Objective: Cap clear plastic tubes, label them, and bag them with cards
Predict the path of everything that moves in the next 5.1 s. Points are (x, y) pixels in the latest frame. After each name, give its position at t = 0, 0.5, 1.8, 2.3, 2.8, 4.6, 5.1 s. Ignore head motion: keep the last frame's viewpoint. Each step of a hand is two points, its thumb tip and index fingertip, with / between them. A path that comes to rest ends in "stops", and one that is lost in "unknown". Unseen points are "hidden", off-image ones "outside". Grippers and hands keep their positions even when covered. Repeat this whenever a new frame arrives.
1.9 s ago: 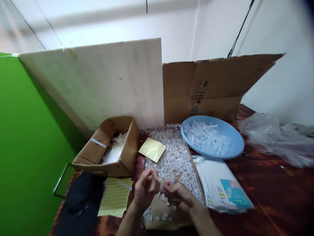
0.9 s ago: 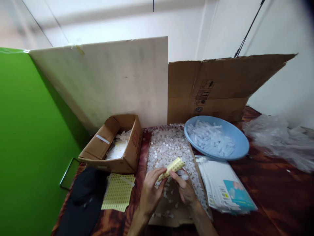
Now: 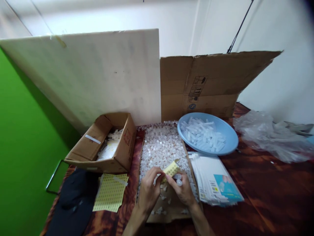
yellow sticker sheet: (171, 170) (169, 172) (170, 180) (166, 174) (169, 174) (159, 170) (159, 170)
clear bag with white and teal card: (219, 178) (219, 178) (219, 178) (219, 178) (219, 178) (177, 170) (171, 174)
left hand: (161, 176)/(165, 177) (160, 176)/(162, 177) (165, 179)/(166, 181) (164, 176)/(163, 178) (166, 176)/(166, 178) (170, 166)/(169, 168) (166, 170)/(166, 167)
right hand: (167, 175)/(172, 184) (165, 178)/(166, 182) (176, 176)/(175, 174) (175, 182)/(166, 176) (176, 183)/(166, 175) unknown

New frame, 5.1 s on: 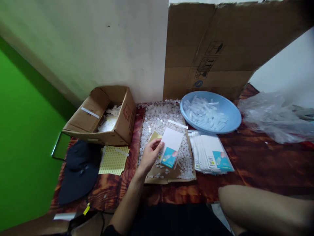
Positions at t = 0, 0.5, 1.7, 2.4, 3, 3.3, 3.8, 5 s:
clear bag with white and teal card: (171, 147) (163, 154) (158, 163) (164, 167) (164, 140) (171, 172) (170, 173) (169, 163)
left hand: (165, 143)/(165, 141) (156, 146)/(156, 149) (152, 155)/(152, 158) (159, 156)/(157, 161) (159, 154)/(162, 149) (164, 152)/(170, 147) (162, 148)/(165, 147) (122, 141)/(123, 135)

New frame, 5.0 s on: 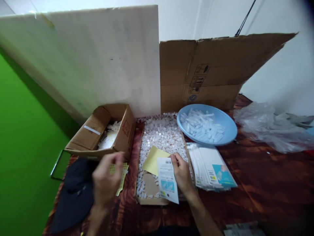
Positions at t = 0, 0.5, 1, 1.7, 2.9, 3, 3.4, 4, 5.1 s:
clear bag with white and teal card: (168, 180) (158, 163) (161, 160) (161, 172) (159, 172) (160, 171) (166, 175) (165, 171) hidden
left hand: (121, 158)/(122, 151) (150, 158)/(154, 158) (154, 169)/(155, 170) (156, 182)/(156, 186) (161, 180)/(160, 179) (161, 179)/(160, 178) (164, 182)/(166, 180) (161, 171)/(159, 171) (151, 163)/(148, 173)
right hand: (171, 156)/(168, 161) (167, 157)/(166, 154) (174, 170)/(171, 170) (171, 183)/(172, 189) (171, 179)/(172, 186) (173, 176)/(174, 184) (175, 177)/(174, 187) (172, 171)/(169, 178) unknown

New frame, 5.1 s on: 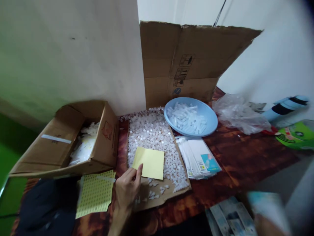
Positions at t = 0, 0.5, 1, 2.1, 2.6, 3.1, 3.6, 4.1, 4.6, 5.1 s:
clear plastic tube: hidden hidden hidden (160, 169) (162, 167) (192, 155) (190, 162) (164, 171) (156, 171) (163, 176)
left hand: (141, 168)/(139, 179) (168, 178)/(169, 178) (152, 171)/(151, 173) (148, 166)/(148, 167) (151, 165)/(152, 167) (164, 163)/(165, 165) (166, 163)/(166, 162) (161, 178)/(156, 175) (153, 176)/(149, 175) (158, 182)/(155, 180)

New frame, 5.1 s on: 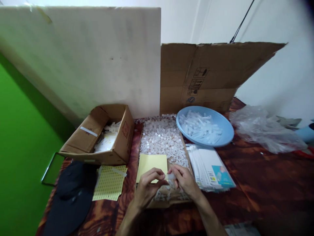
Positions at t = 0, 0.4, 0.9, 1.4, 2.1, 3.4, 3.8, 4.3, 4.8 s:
clear plastic tube: (171, 178) (166, 174) (201, 147) (201, 140) (201, 132) (170, 181) (171, 181) (177, 177) (205, 175)
clear plastic tube: hidden hidden hidden hidden (202, 127) (163, 172) (165, 171) (171, 167) (196, 164)
left hand: (167, 181)/(164, 179) (160, 170)/(162, 182) (170, 182)/(175, 171) (170, 176)/(171, 175) (165, 175)/(163, 178) (158, 167)/(151, 157) (160, 167)/(155, 158) (165, 165)/(161, 157) (178, 161)/(179, 159)
right hand: (171, 168)/(168, 173) (172, 174)/(167, 174) (207, 138)/(201, 139) (195, 138)/(195, 135) (197, 136)/(196, 132) (160, 175)/(161, 176) (162, 174)/(162, 176) (168, 169)/(168, 171) (195, 166)/(195, 165)

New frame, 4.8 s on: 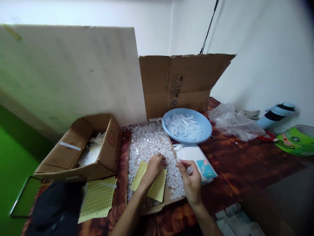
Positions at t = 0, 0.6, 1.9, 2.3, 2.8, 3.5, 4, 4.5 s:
clear plastic tube: (189, 170) (163, 174) (166, 174) (164, 170) (161, 175) (153, 183) hidden hidden
clear plastic tube: (181, 162) (153, 171) (149, 174) (149, 171) (147, 171) (143, 182) hidden hidden
left hand: (166, 162)/(167, 161) (148, 164)/(147, 164) (146, 173)/(142, 170) (147, 173)/(143, 168) (143, 170)/(139, 169) (122, 171)/(127, 166) (124, 167)/(124, 160) (149, 171)/(152, 165)
right hand: (180, 164)/(181, 163) (153, 174)/(153, 170) (156, 171)/(154, 169) (155, 167)/(154, 168) (150, 177)/(151, 170) (143, 183)/(143, 183) (144, 154)/(143, 147) (181, 131)/(182, 131)

